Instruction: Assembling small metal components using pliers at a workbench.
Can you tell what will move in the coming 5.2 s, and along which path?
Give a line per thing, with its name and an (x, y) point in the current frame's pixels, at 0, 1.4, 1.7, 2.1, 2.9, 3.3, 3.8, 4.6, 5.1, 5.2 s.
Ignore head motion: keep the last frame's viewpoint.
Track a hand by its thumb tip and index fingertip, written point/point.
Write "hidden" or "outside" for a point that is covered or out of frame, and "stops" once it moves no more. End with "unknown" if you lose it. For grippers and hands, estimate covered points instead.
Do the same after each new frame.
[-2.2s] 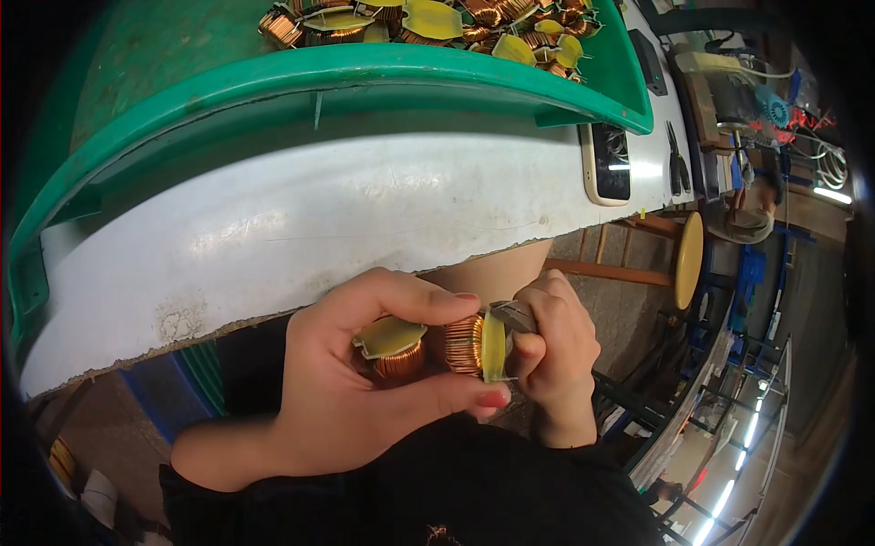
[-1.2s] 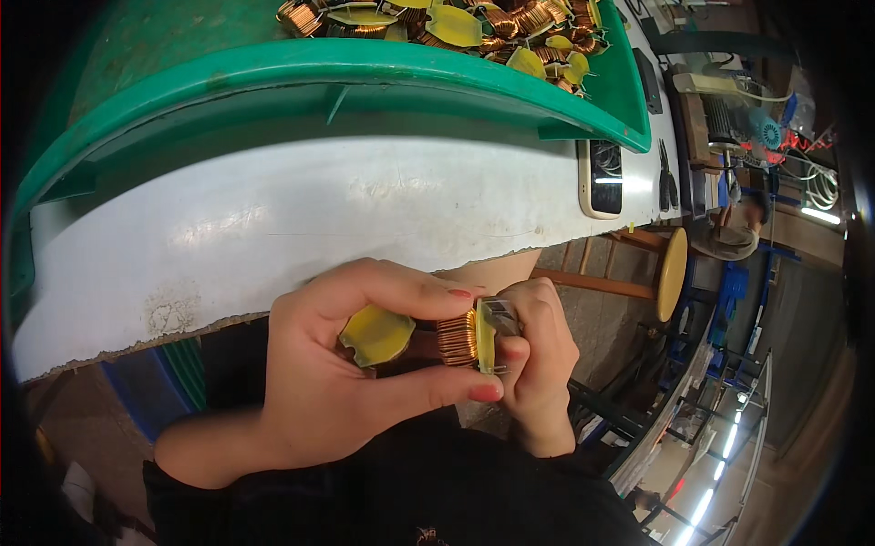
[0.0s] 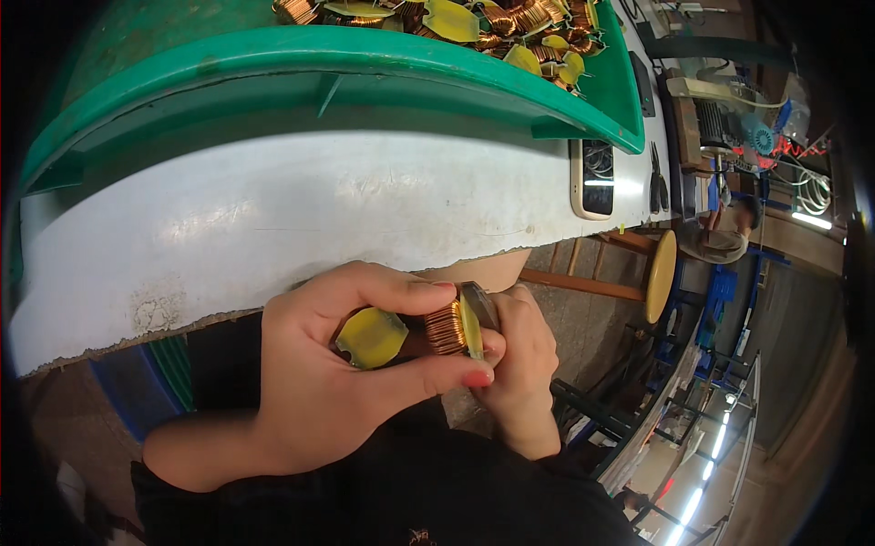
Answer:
green-handled needle-nose pliers: (484, 308) (481, 371) (503, 339) (481, 345) (518, 429) hidden outside hidden hidden (811, 439)
copper coil with yellow base: (454, 328) (435, 354) (448, 383) (440, 379) outside hidden hidden hidden hidden hidden
copper coil with yellow base: (370, 339) (358, 358) (364, 387) (362, 382) (172, 495) hidden hidden hidden hidden hidden
left hand: (461, 404)/(449, 311) (436, 403)/(413, 341) (448, 424)/(423, 361) (438, 421)/(417, 359) outside/(190, 517) unknown
right hand: (464, 324)/(479, 303) (460, 382)/(457, 348) (480, 357)/(465, 324) (454, 368)/(445, 328) (561, 472)/(464, 418) unknown

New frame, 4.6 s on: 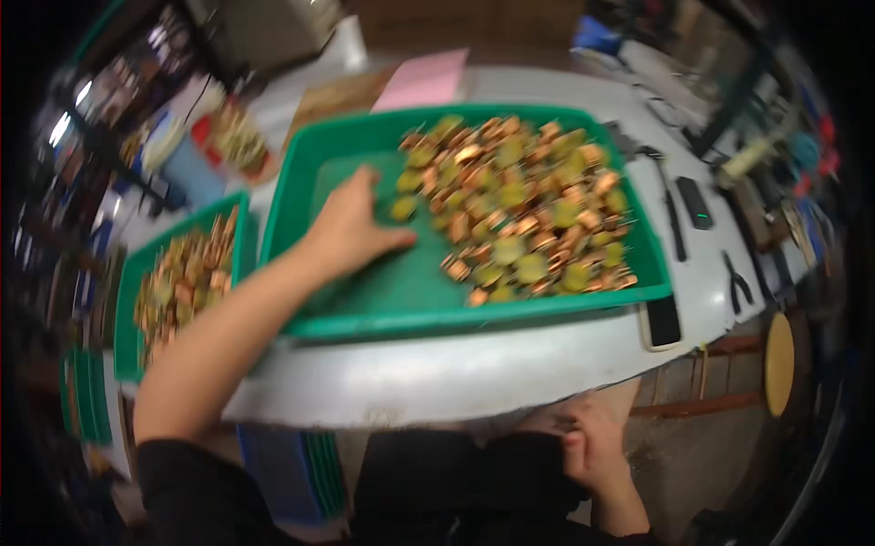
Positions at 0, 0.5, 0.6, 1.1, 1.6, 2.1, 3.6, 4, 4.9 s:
green-handled needle-nose pliers: (566, 426) (718, 447) (730, 449) (722, 452) (580, 435) (554, 427) (578, 417) (552, 426) (549, 430)
copper coil with yellow base and green core: (403, 209) (403, 209) (401, 195) (362, 228) (498, 437) (519, 470) (537, 448) (544, 455) (553, 470)
left hand: (396, 236)/(370, 188) (559, 214)/(535, 157) (578, 220)/(557, 166) (681, 286)/(632, 221) (530, 456)/(524, 415) (522, 453)/(521, 418) (529, 439)/(529, 408) (520, 439)/(530, 408) (524, 436)/(537, 421)
right hand: (564, 427)/(564, 415) (720, 449)/(722, 436) (732, 452)/(733, 440) (726, 466)/(707, 464) (572, 453)/(560, 444) (541, 434)/(549, 422) (553, 424)/(558, 417) (541, 429)/(548, 418) (537, 434)/(548, 422)

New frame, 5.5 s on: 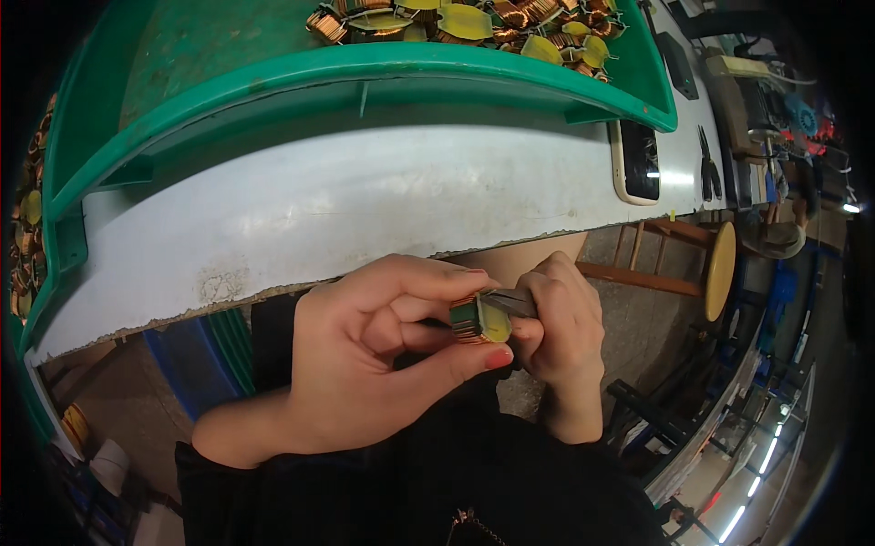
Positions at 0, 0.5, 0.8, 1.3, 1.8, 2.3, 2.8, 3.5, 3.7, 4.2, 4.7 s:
green-handled needle-nose pliers: (518, 303) (570, 299) (508, 337) (496, 342) (508, 346) (546, 365) (485, 311) (473, 323) (475, 315) (459, 307) (448, 311)
copper coil with yellow base and green core: (480, 319) (455, 309) (443, 333) (443, 343) (460, 345) (450, 349) (405, 339) (403, 345) (411, 334) (391, 326) (377, 331)
left hand: (486, 367)/(487, 285) (454, 372)/(454, 277) (439, 390)/(435, 299) (435, 387)/(442, 311) (446, 385)/(457, 324) (446, 390)/(455, 315) (383, 344)/(432, 327) (390, 350)/(418, 345) (403, 369)/(423, 323) (398, 365)/(377, 310) (383, 380)/(361, 313)
right hand: (486, 314)/(514, 290) (524, 324)/(522, 291) (484, 352)/(497, 307) (466, 364)/(486, 313) (473, 366)/(502, 319) (500, 365)/(512, 328) (468, 325)/(476, 308) (448, 333)/(470, 315) (452, 327)/(474, 314) (437, 317)/(459, 305) (424, 326)/(437, 298)

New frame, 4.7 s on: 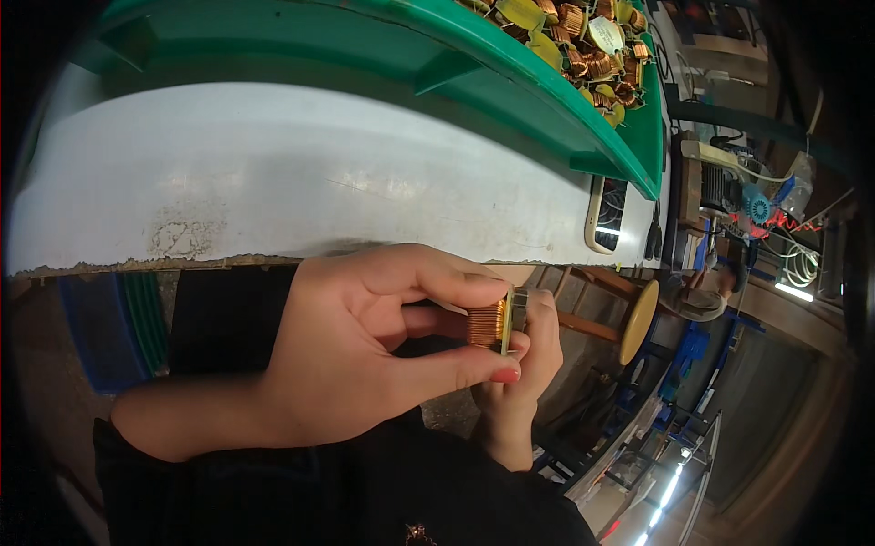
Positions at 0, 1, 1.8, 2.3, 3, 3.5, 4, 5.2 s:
green-handled needle-nose pliers: (518, 311) (510, 304) (547, 329) (546, 339) (541, 345) (690, 470) (771, 381) (720, 331)
copper coil with yellow base and green core: (491, 322) (489, 312) (540, 297) (536, 304) (530, 314) hidden hidden hidden
left hand: (472, 384)/(487, 296) (473, 369)/(490, 292) (523, 352)/(542, 271) (521, 369)/(543, 282) (510, 377)/(529, 302) unknown
right hand: (500, 324)/(494, 297) (482, 309)/(486, 296) (545, 333)/(530, 308) (537, 346)/(527, 319) (518, 359)/(518, 325) (708, 508)/(635, 428) (779, 400)/(760, 357) (719, 343)/(724, 307)

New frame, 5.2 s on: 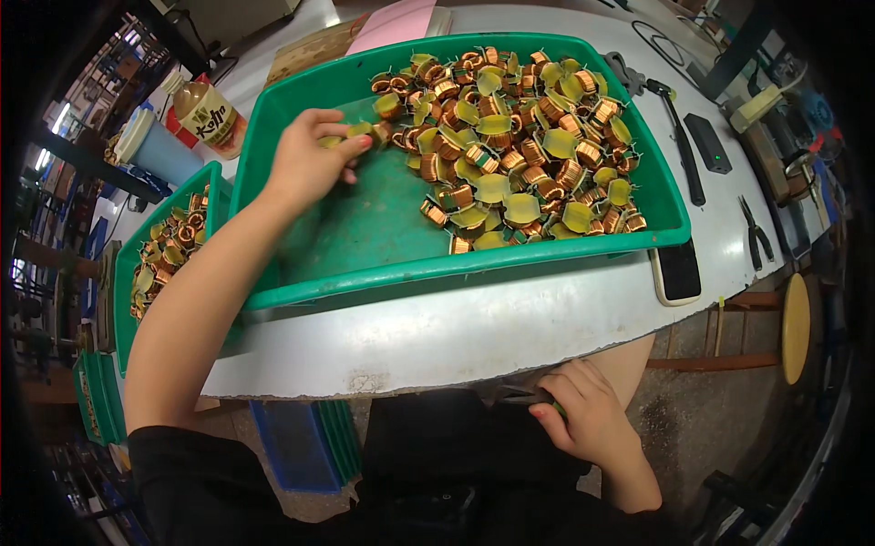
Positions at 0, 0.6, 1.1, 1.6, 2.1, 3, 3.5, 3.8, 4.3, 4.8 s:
green-handled needle-nose pliers: (540, 397) (509, 457) (537, 429) (539, 416) (545, 410) (544, 404) (550, 399) (554, 395) (557, 397) (541, 407)
copper coil with yellow base and green core: (331, 143) (370, 281) (424, 426) (452, 409) (476, 407) (475, 403) (482, 399) (488, 401) (476, 399) (482, 403)
copper coil with yellow base: (362, 134) (317, 388) (482, 451) (522, 417) (522, 430) (527, 426) (533, 423) (539, 415) (538, 411) (547, 426)
left hand: (363, 140)/(344, 121) (266, 429)/(308, 331) (446, 479)/(452, 422) (483, 447)/(475, 397) (505, 447)/(496, 397) (509, 434)/(505, 395) (515, 429)/(511, 392) (524, 420)/(516, 388) (497, 407)/(507, 385) (499, 403)/(520, 391)
right hand: (538, 403)/(547, 385) (496, 469)/(488, 451) (547, 435)/(517, 427) (527, 430)/(525, 420) (534, 418)/(541, 405) (536, 413)/(544, 406) (541, 407)/(551, 401) (545, 400)/(558, 395) (547, 404)/(553, 398) (526, 411)/(538, 399)

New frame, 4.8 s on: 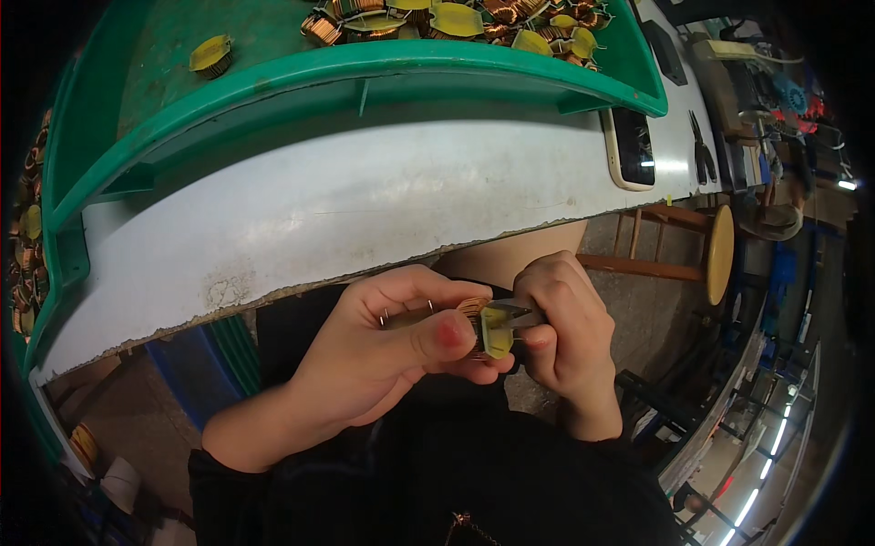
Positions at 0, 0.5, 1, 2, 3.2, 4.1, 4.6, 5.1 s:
green-handled needle-nose pliers: (524, 313) (531, 297) (534, 302) (543, 313) (524, 299) (522, 296) (522, 291) (529, 284)
copper coil with yellow base and green core: (406, 319) (433, 314) (433, 319) (443, 307) (406, 306) (410, 303) (411, 291) (402, 317)
copper coil with yellow base: (487, 329) (503, 309) (504, 312) (509, 304) (484, 313) (488, 314) (481, 303) (490, 301)
left hand: (458, 321)/(484, 282) (504, 336)/(507, 285) (507, 339)/(499, 273) (512, 342)/(513, 277) (463, 298)/(494, 308) (471, 289)/(497, 302) (476, 320)/(474, 264) (477, 354)/(467, 278)
right hand: (498, 325)/(512, 296) (510, 316)/(532, 297) (511, 307)/(535, 289) (518, 324)/(536, 297) (527, 311)/(524, 314) (515, 310)/(519, 301) (514, 310)/(522, 299) (511, 299)/(523, 284)

